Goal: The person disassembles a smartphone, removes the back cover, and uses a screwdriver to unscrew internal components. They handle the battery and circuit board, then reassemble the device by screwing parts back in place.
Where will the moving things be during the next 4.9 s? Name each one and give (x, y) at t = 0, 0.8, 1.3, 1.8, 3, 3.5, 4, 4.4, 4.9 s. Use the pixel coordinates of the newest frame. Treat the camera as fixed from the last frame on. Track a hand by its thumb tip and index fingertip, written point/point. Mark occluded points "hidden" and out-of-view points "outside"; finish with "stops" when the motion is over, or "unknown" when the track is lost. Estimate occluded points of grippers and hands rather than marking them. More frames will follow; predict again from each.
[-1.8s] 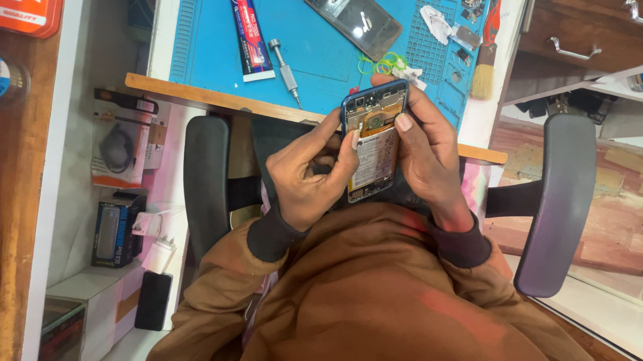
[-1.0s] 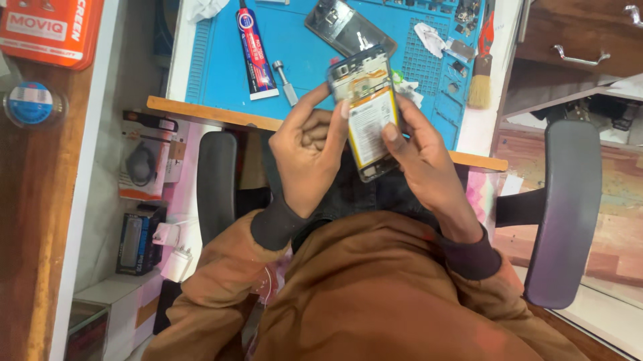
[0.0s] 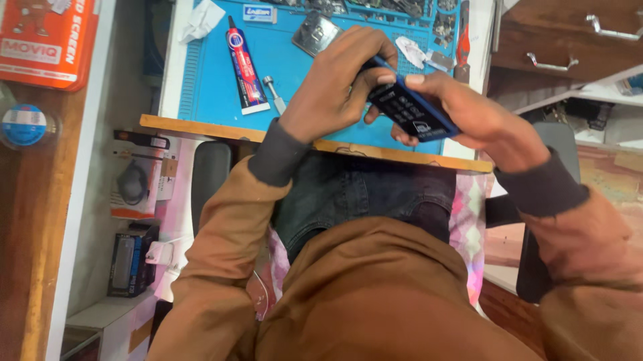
opened blue smartphone with exposed battery: (407, 103) (388, 97) (388, 97) (387, 98) (388, 99) (381, 94) (382, 70) (392, 52) (377, 54)
left hand: (384, 77)/(384, 63) (353, 74)/(370, 57) (353, 73)/(371, 60) (355, 73)/(368, 62) (357, 70)/(369, 62) (373, 65)/(365, 61) (320, 24)/(349, 16) (348, 38)/(365, 33) (357, 49)/(364, 53)
right hand: (412, 76)/(380, 106) (386, 68)/(368, 97) (385, 68)/(368, 97) (383, 70)/(369, 98) (384, 70)/(365, 96) (385, 64)/(352, 91) (413, 33)/(353, 71) (381, 65)/(393, 9) (355, 88)/(396, 15)

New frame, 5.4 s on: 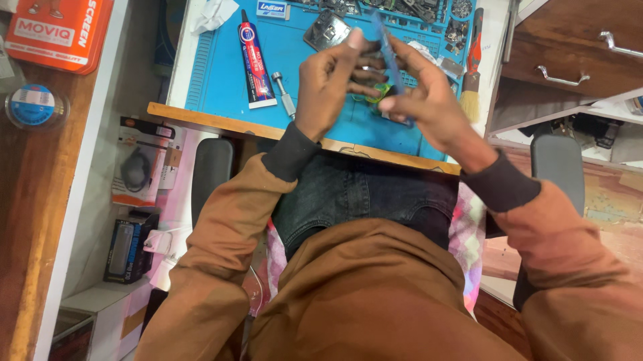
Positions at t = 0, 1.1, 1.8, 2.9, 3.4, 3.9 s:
opened blue smartphone with exposed battery: (392, 66) (298, 58) (305, 62) (363, 111) stops
left hand: (354, 43)/(377, 48) (292, 44)/(288, 16) (273, 37)/(312, 21) (368, 90)/(380, 68) (368, 93)/(380, 70) (366, 92)/(379, 77)
right hand: (385, 107)/(385, 39) (387, 28)/(384, 10) (364, 52)/(367, 41) (362, 74)/(361, 66) (360, 81)/(359, 75) (362, 78)/(364, 66)

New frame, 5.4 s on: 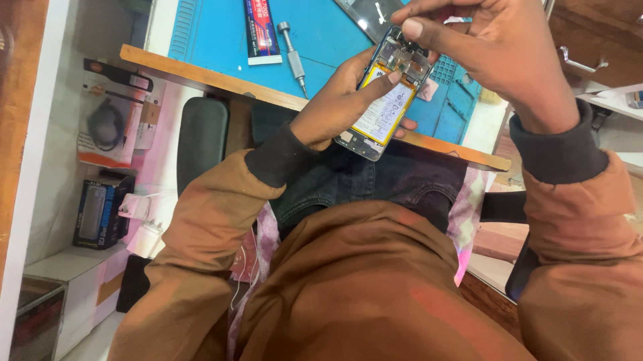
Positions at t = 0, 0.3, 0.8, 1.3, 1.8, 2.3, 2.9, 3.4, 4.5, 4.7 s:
left hand: (398, 73)/(408, 56) (397, 72)/(409, 53) (393, 71)/(407, 50) (400, 73)/(410, 56) (398, 80)/(407, 71) (400, 81)/(406, 67) (398, 80)/(408, 69) (399, 78)/(406, 62) (399, 77)/(405, 61) (392, 71)/(401, 43)
right hand: (416, 30)/(408, 19) (421, 38)/(406, 29) (431, 30)/(415, 37) (403, 24)/(395, 26) (397, 51)/(392, 47) (405, 57)/(392, 56) (396, 63)/(390, 51) (403, 52)/(388, 57) (382, 58)/(378, 28) (380, 52)/(393, 19)

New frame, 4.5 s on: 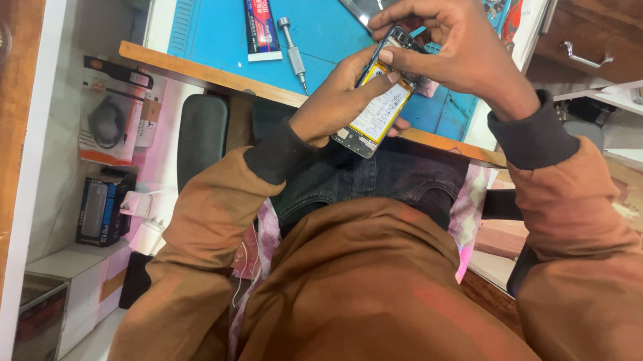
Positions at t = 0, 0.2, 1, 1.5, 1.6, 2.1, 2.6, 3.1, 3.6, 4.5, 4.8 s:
opened blue smartphone with exposed battery: (381, 93) (380, 88) (362, 47) (356, 56) (359, 56) (360, 55) (318, 31) (265, 8) (226, 9) (276, 27) (285, 30)
silver precision screwdriver: (294, 56) (294, 56) (294, 56) (294, 56) (294, 56) (294, 56) (294, 56) (294, 56) (306, 59) outside outside
left hand: (399, 75)/(406, 59) (392, 69)/(401, 41) (406, 90)/outside (377, 68)/outside (372, 64)/outside (349, 46)/outside outside outside (165, 4)/outside (240, 1)/outside (264, 3)/outside
right hand: (382, 56)/(378, 26) (380, 50)/(393, 16) (390, 24)/(382, 24) (402, 46)/(379, 29) (395, 50)/(371, 31) (418, 37)/(408, 26) outside outside (294, 67)/(313, 55) outside outside

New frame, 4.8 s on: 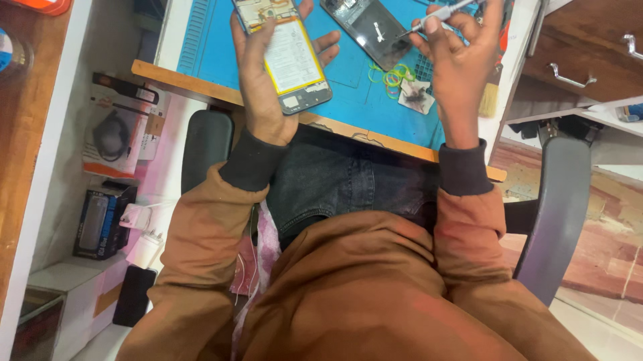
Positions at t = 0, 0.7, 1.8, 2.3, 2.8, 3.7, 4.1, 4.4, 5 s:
opened blue smartphone with exposed battery: (284, 48) (346, 88) (346, 94) (346, 95) (342, 93) stops
silver precision screwdriver: (442, 14) (384, 21) (381, 27) (381, 28) (368, 31) (354, 38) (346, 42) (347, 43) (340, 45)
left hand: (264, 24)/outside (349, 86)/(342, 23) (350, 85)/(346, 29) (350, 84)/(347, 29) (350, 82)/(346, 28) (342, 80)/(334, 30) (343, 84)/(328, 36) (345, 86)/(334, 28) (344, 84)/(336, 28)
right hand: (429, 19)/outside (384, 29)/outside (380, 36)/outside (375, 36)/outside (359, 45)/outside (357, 47)/outside (352, 45)/(366, 4) (352, 46)/(375, 8) (352, 42)/outside

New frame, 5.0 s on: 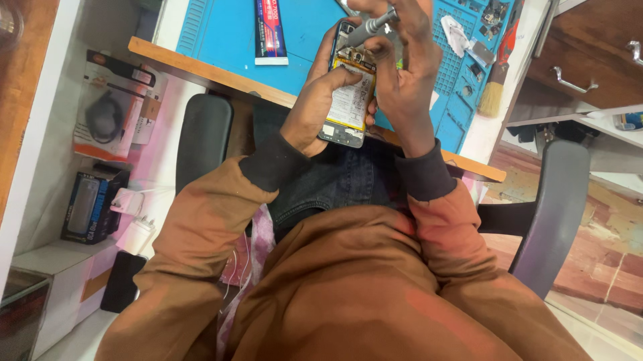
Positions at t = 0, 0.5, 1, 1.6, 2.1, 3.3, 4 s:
opened blue smartphone with exposed battery: (349, 85) (351, 86) (351, 85) (365, 86) (376, 97) (380, 97) (387, 99)
silver precision screwdriver: (366, 31) (370, 30) (367, 29) (453, 19) (461, 37) (447, 37) (447, 46)
left hand: (356, 76)/(350, 16) (358, 78)/(349, 17) (356, 77)/(343, 21) (367, 90)/(363, 16) (376, 101)/(379, 20) (358, 72)/(378, 37) (372, 85)/(375, 44)
right hand: (370, 31)/outside (380, 30)/outside (371, 32)/outside (424, 33)/outside (432, 45)/(546, 20) (407, 71)/(394, 71) (413, 84)/(398, 78)

